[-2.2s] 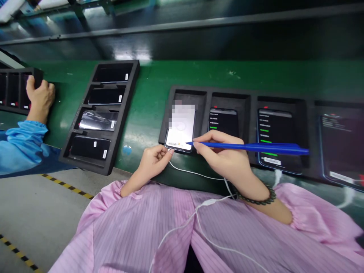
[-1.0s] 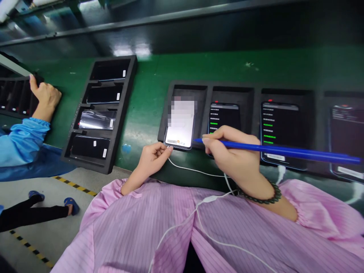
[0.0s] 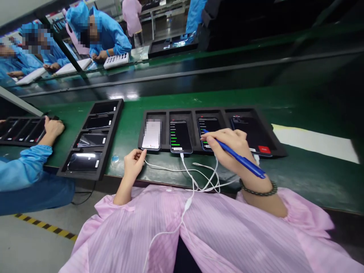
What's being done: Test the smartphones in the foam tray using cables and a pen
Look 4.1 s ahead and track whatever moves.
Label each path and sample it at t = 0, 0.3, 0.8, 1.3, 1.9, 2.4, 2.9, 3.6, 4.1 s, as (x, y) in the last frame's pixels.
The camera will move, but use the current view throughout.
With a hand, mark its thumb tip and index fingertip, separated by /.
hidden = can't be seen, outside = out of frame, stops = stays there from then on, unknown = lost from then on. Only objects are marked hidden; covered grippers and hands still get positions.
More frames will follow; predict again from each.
blue pen: (236, 156) (288, 157) (273, 166) (264, 168) (242, 171) (182, 152) (161, 148) (164, 149) (153, 150)
white earphone cable: (169, 169) (177, 173) stops
white USB cable: (185, 167) (185, 167) (188, 170) (186, 171) (186, 175) (159, 176) (156, 176) (153, 169) (151, 166)
white USB cable: (230, 182) (230, 182) (239, 178) (239, 180) (254, 161) stops
left hand: (146, 150)/(143, 156) (160, 155)/(159, 161) (184, 155)/(178, 163) (182, 156)/(178, 165) (180, 158)/(176, 166) (150, 161)/(148, 166) (150, 159)/(149, 164) (148, 153)/(145, 163) (147, 151)/(143, 158)
right hand: (207, 138)/(202, 141) (272, 136)/(273, 149) (253, 155)/(271, 161) (245, 152)/(261, 163) (224, 157)/(237, 169) (171, 151)/(174, 149) (158, 154)/(155, 145) (159, 154)/(157, 145) (149, 156)/(145, 143)

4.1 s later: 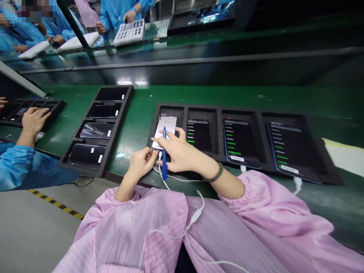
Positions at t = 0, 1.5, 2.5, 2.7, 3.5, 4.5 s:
blue pen: (164, 153) (176, 154) (175, 152) (174, 152) hidden (309, 244)
right hand: (159, 160)/(155, 144) (166, 150)/(164, 146) (167, 150)/(164, 141) (166, 149)/(163, 141) unknown

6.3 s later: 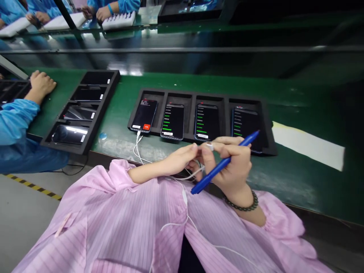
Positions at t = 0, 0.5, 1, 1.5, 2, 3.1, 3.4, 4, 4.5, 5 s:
blue pen: (225, 162) (184, 127) (180, 125) (195, 121) (198, 130) (196, 125) (192, 125) (183, 130) (182, 134) (189, 169)
white earphone cable: (185, 196) (185, 196) (185, 196) (185, 196) (163, 162) (176, 164) (175, 161) (175, 161) (174, 162) (162, 167)
white USB cable: (189, 173) (114, 134) (118, 132) (119, 121) stops
white USB cable: (202, 167) (119, 126) (117, 109) (122, 117) stops
left hand: (204, 143)/(205, 159) (127, 131)/(120, 137) (124, 111)/(122, 120) (122, 118)/(118, 114) (146, 142)/(148, 141) (164, 140)/(159, 147) (166, 139)/(160, 146) (170, 140)/(164, 142) (165, 144)/(161, 137) (163, 136)/(167, 139)
right hand: (202, 149)/(219, 163) (170, 134)/(180, 125) (165, 131)/(173, 120) (172, 127)/(182, 120) (181, 124)/(189, 129) (182, 120)/(187, 124) (179, 119)/(184, 123) (183, 125)/(177, 125) (186, 127)/(175, 128) (165, 169)/(153, 158)

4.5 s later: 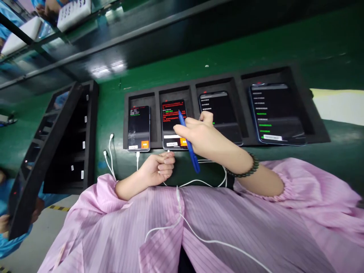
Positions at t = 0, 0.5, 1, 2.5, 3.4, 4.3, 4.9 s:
blue pen: (189, 143) (216, 216) (213, 227) (212, 222) (220, 245) (215, 219) (227, 213)
white earphone cable: (189, 182) (178, 193) (161, 180) (164, 185) (163, 190) (162, 186) (198, 185)
white USB cable: (138, 162) (138, 162) (138, 162) (138, 162) (138, 162) (137, 152) hidden
white USB cable: (107, 162) (107, 162) hidden (104, 158) (116, 166) (140, 154) (173, 199)
white USB cable: (110, 148) (110, 148) hidden (107, 147) (120, 152) (145, 146) (172, 182)
left hand: (172, 162)/(165, 156) (167, 157)/(172, 153) (109, 156)/(112, 160) (108, 154)/(105, 147) (124, 159)/(128, 169) (136, 157)/(137, 157) (178, 193)/(165, 198)
right hand: (191, 133)/(179, 137) (182, 216)/(163, 200) (176, 221)/(184, 227) (176, 210)/(169, 211) (179, 230)/(170, 225) (179, 208)/(170, 204) (191, 204)/(174, 183)

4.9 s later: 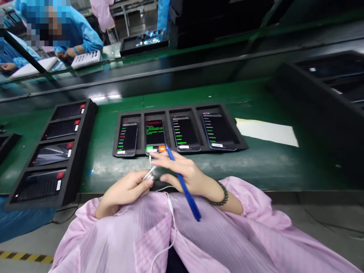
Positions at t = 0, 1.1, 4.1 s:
blue pen: (183, 184) (240, 144) (174, 149)
white USB cable: (149, 177) (189, 151) hidden
white USB cable: (150, 172) (195, 152) hidden
left hand: (154, 178)/(146, 190) (183, 150)/(179, 152) unknown
right hand: (162, 182)/(150, 166) (226, 130)/(218, 133) (159, 143)/(159, 138)

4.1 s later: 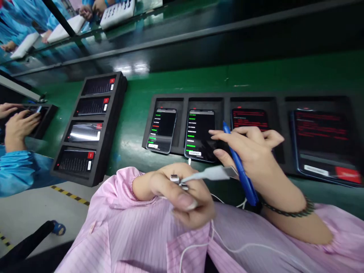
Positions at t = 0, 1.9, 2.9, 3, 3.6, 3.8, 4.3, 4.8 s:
blue pen: (239, 165) (260, 190) (229, 156) (238, 157) (282, 176) (275, 176) (281, 177) (220, 172)
white earphone cable: (219, 201) (219, 201) (198, 196) (196, 195) (197, 194) (198, 194) (198, 193) (194, 197)
white USB cable: hidden (169, 182) (176, 167) (177, 166) (178, 168) (178, 169) (179, 167) (175, 167)
right hand: (215, 149)/(211, 138) (221, 166)/(198, 156) (205, 136)/(199, 138) (213, 135)/(204, 138) (224, 158)/(221, 163) (223, 158)/(218, 163) (225, 158)/(222, 165) (197, 150)/(191, 151)

